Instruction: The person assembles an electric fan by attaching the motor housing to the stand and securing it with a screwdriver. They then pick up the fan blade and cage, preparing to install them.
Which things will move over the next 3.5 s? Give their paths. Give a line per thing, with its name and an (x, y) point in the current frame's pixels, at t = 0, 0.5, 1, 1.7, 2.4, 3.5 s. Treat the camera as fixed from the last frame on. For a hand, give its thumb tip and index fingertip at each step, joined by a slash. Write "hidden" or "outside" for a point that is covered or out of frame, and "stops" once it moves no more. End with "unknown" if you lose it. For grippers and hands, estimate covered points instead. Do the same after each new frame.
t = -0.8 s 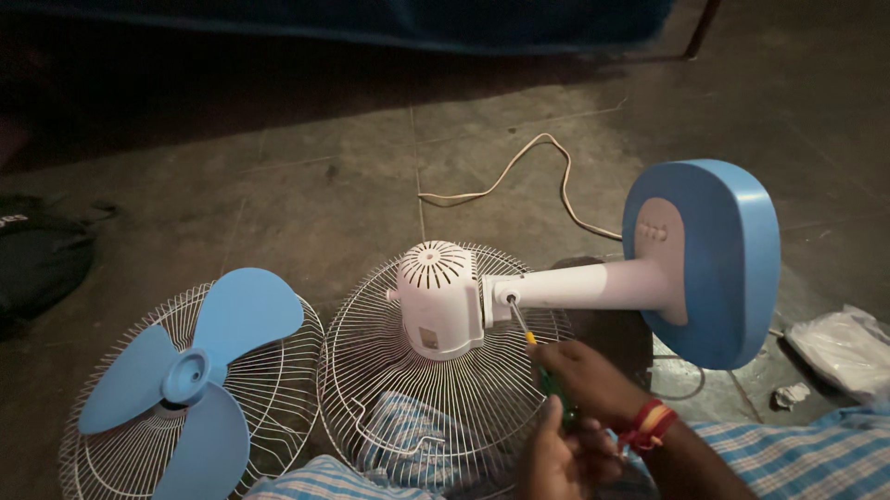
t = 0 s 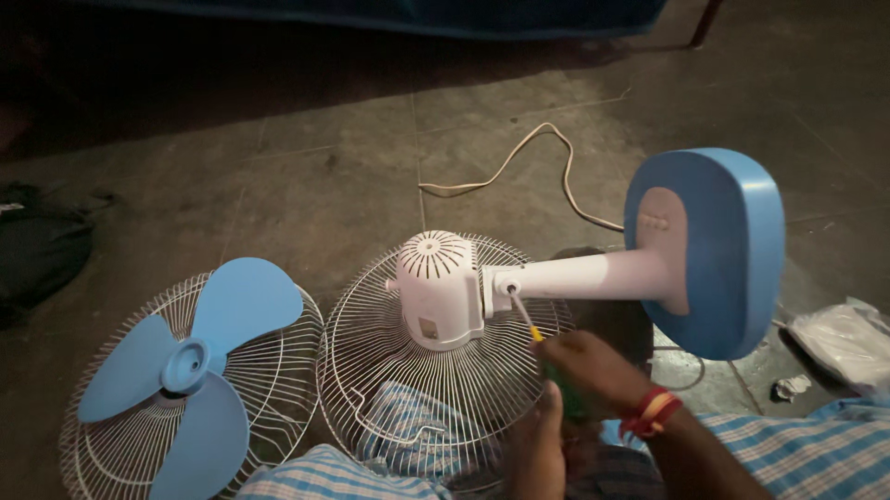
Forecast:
green and yellow screwdriver: (542, 349) (550, 345) (546, 332) (572, 312) (573, 312) (326, 333)
left hand: (552, 394)/(575, 400) (583, 402)/(591, 406) (571, 389)/(587, 404) (501, 344)/(502, 347) (492, 322)/(486, 326) (218, 411)/(145, 426)
right hand: (542, 346)/(549, 376) (541, 331)/(533, 349) (536, 316)/(526, 323) (551, 298)/(561, 315) (566, 302)/(555, 313) (292, 352)/(319, 341)

